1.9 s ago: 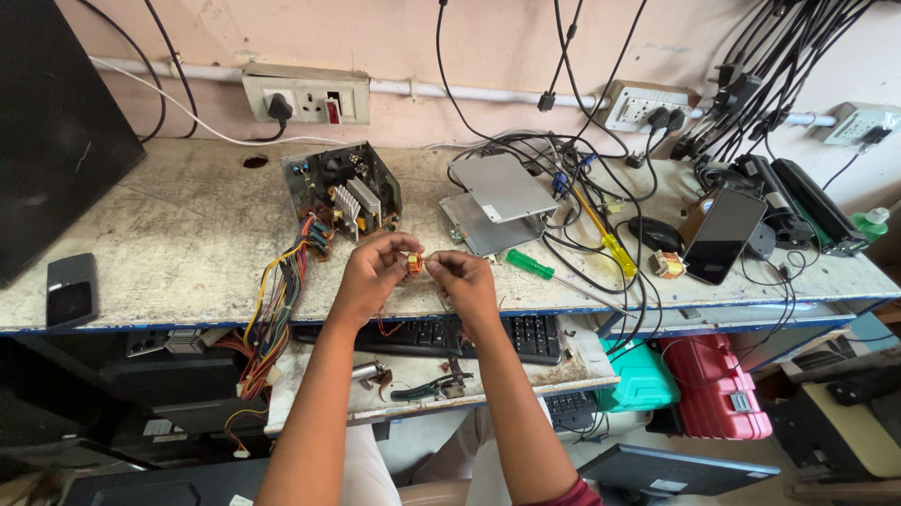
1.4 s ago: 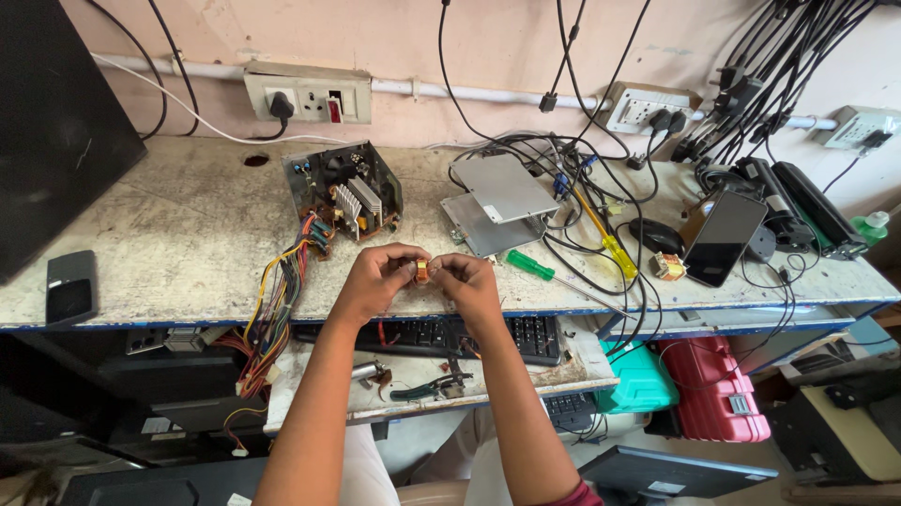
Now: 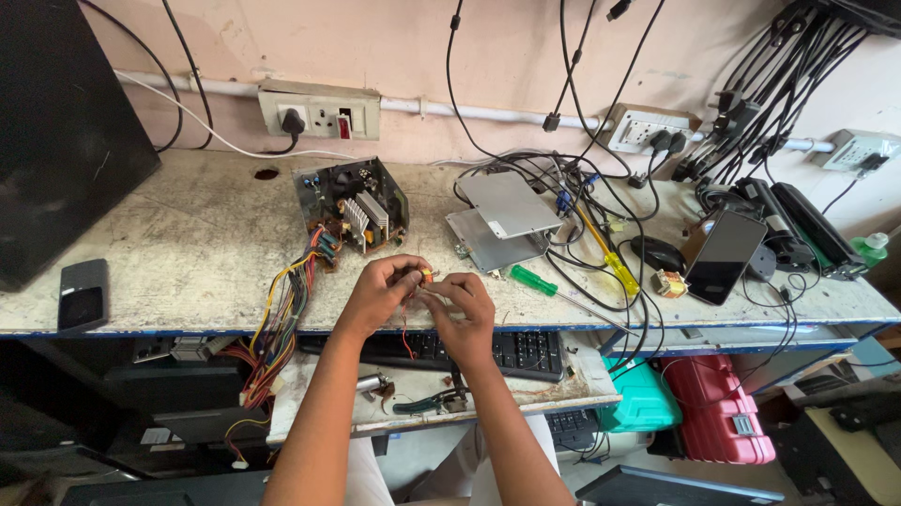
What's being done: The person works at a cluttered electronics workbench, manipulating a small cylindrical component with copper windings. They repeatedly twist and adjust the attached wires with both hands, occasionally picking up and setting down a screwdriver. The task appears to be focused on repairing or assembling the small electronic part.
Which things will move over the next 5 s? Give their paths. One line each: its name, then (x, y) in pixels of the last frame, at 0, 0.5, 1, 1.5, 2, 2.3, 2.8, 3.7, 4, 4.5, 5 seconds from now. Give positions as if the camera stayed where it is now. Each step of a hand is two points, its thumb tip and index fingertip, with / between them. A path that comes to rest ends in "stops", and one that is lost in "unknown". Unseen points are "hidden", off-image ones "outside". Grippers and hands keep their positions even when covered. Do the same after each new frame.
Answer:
small copper-wound coil with yellow bobbin: (425, 277) (425, 279) (428, 280) (431, 285) (427, 279) (425, 276) (434, 284) (433, 287) (418, 273) (435, 301) (426, 293)
left hand: (420, 277)/(429, 271) (419, 276)/(428, 271) (421, 276)/(428, 270) (423, 280)/(430, 274) (421, 279)/(428, 274) (420, 276)/(427, 270) (429, 283)/(437, 274) (425, 283)/(437, 276) (407, 275)/(427, 271) (428, 298)/(435, 290) (426, 300)/(433, 284)
right hand: (426, 299)/(432, 289) (421, 336)/(441, 329) (427, 378)/(435, 357) (461, 402)/(459, 353) (432, 463)/(420, 453) (531, 358)/(529, 393) (434, 305)/(459, 268) (455, 305)/(450, 292) (443, 297)/(434, 284) (454, 321)/(451, 318) (465, 327)/(462, 325)

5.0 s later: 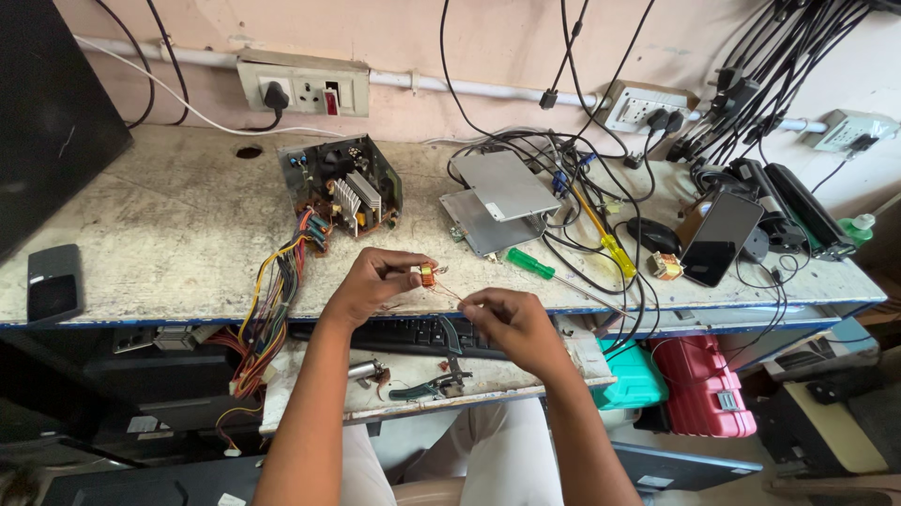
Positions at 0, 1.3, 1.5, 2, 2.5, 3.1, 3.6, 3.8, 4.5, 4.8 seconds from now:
small copper-wound coil with yellow bobbin: (425, 275) (418, 275) (415, 276) (416, 277) (407, 271) (403, 272) (403, 270) (405, 273) (399, 269) (385, 262)
left hand: (425, 282)/(432, 266) (413, 284)/(425, 269) (412, 287)/(423, 270) (408, 282)/(417, 267) (402, 274)/(414, 265) (396, 273)/(411, 268) (398, 272)/(411, 265) (400, 275)/(412, 268) (392, 272)/(408, 262) (376, 260)/(398, 258)
right hand: (467, 311)/(463, 308) (473, 304)/(473, 294) (470, 295)/(467, 290) (497, 339)/(490, 324) (547, 284)/(545, 281) (475, 185)/(481, 171) (446, 296)/(448, 285) (442, 298)/(442, 293) (447, 292)/(447, 289) (467, 314)/(469, 302)

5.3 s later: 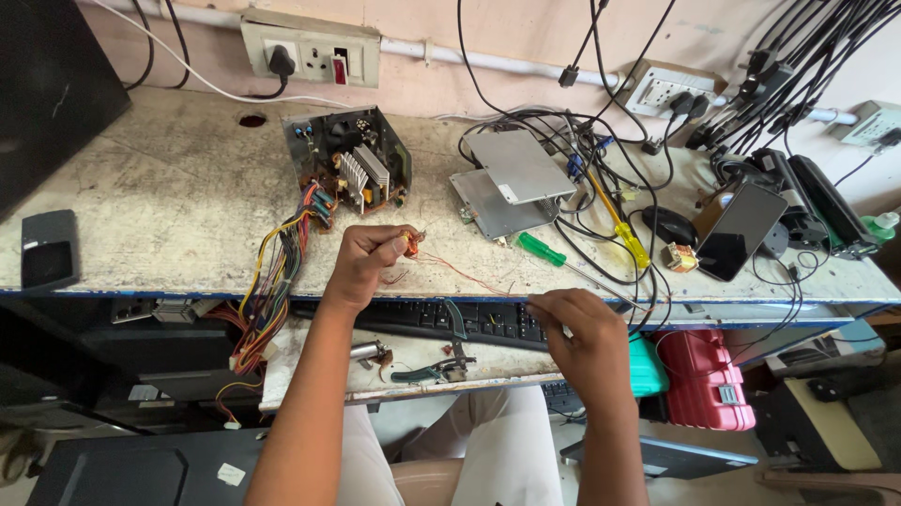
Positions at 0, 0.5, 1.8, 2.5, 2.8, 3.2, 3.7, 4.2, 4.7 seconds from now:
left hand: (400, 245)/(413, 236) (403, 246)/(415, 235) (398, 253)/(416, 246) (400, 252)/(416, 248) (402, 251)/(419, 244) (406, 248)/(420, 240) (406, 248)/(419, 238) (409, 248)/(422, 238) (416, 255)/(425, 244)
right hand: (538, 312)/(533, 299) (514, 319)/(509, 310) (415, 271)/(405, 273) (404, 273)/(399, 274) (411, 263)/(406, 251) (414, 260)/(442, 258) (421, 265)/(430, 263) (447, 261)/(456, 260) (433, 252)/(464, 231)

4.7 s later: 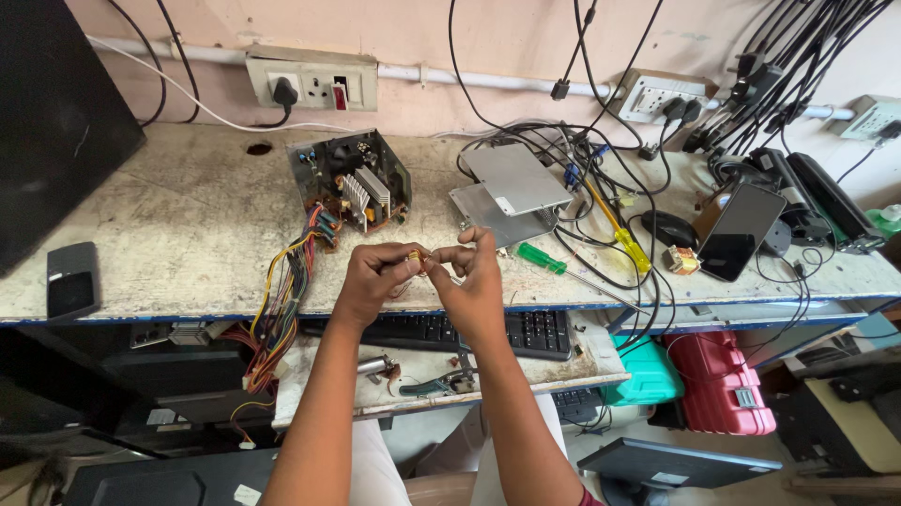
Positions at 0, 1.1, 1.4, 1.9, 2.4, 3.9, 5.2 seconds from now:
left hand: (415, 266)/(424, 255) (410, 259)/(419, 249) (416, 266)/(423, 258) (401, 255)/(411, 244) (398, 252)/(409, 242) (398, 262)/(412, 254) (401, 261)/(415, 254)
right hand: (431, 262)/(460, 240) (435, 293)/(442, 295) (439, 284)/(436, 281) (589, 326)/(555, 329) (577, 337)/(564, 334) (404, 284)/(397, 287) (411, 276)/(405, 276)

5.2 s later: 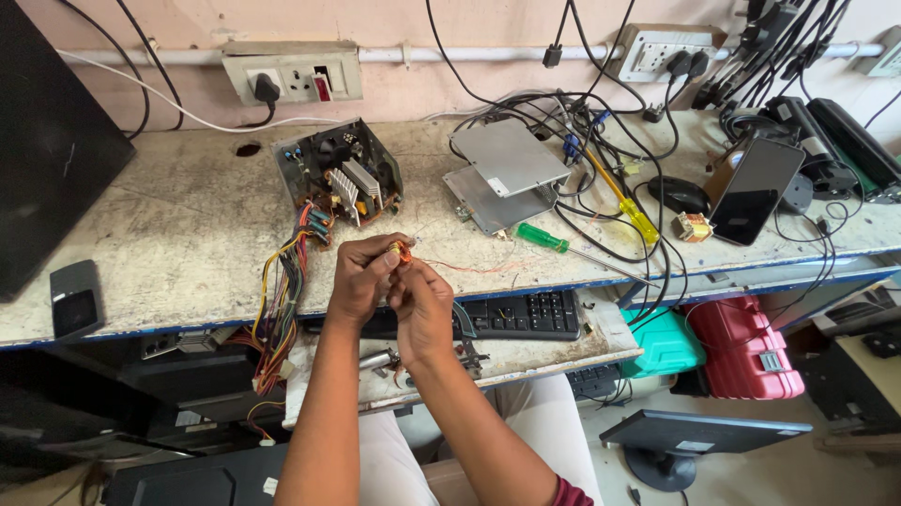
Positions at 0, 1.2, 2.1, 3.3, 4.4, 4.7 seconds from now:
small copper-wound coil with yellow bobbin: (401, 253) (403, 257) (405, 254) (385, 234) stops
left hand: (393, 255)/(408, 246) (393, 256)/(409, 246) (398, 254)/(409, 241) (368, 230)/(389, 225) (375, 236)/(383, 221) (380, 242)/(387, 226)
right hand: (405, 270)/(399, 270) (398, 268)/(392, 265) (407, 263)/(399, 276) (451, 285)/(442, 289) (402, 247)/(404, 238) (399, 252)/(395, 252)

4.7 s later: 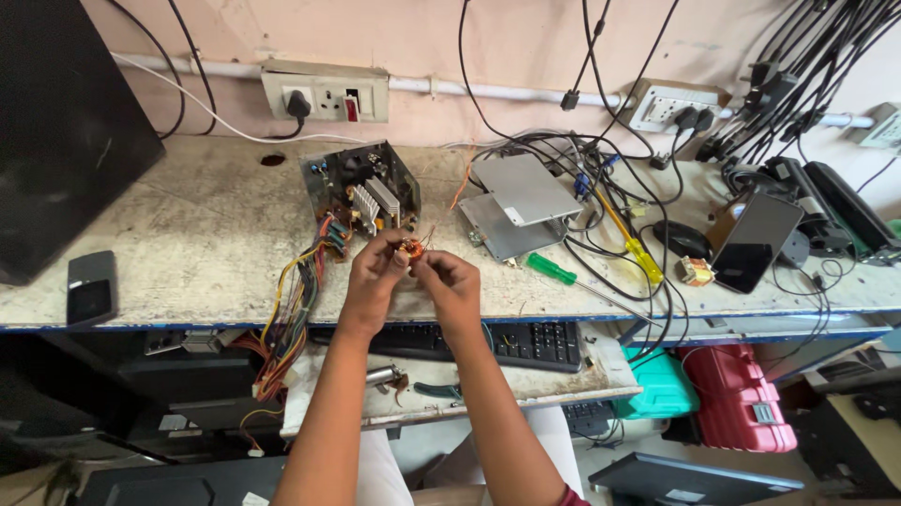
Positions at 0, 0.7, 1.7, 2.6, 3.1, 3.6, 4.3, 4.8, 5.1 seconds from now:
left hand: (405, 254)/(411, 240) (414, 257)/(417, 245) (431, 261)/(432, 250) (422, 255)/(424, 248) (417, 253)/(420, 244) (408, 248)/(418, 239) (415, 250)/(426, 246) stops
right hand: (419, 266)/(414, 265) (420, 267)/(443, 249) (442, 251)/(439, 245) (443, 245)/(458, 211) (483, 255)/(492, 266) (665, 225)/(650, 230) (417, 273)/(418, 218) (480, 244)/(493, 196) (564, 205)/(596, 156)

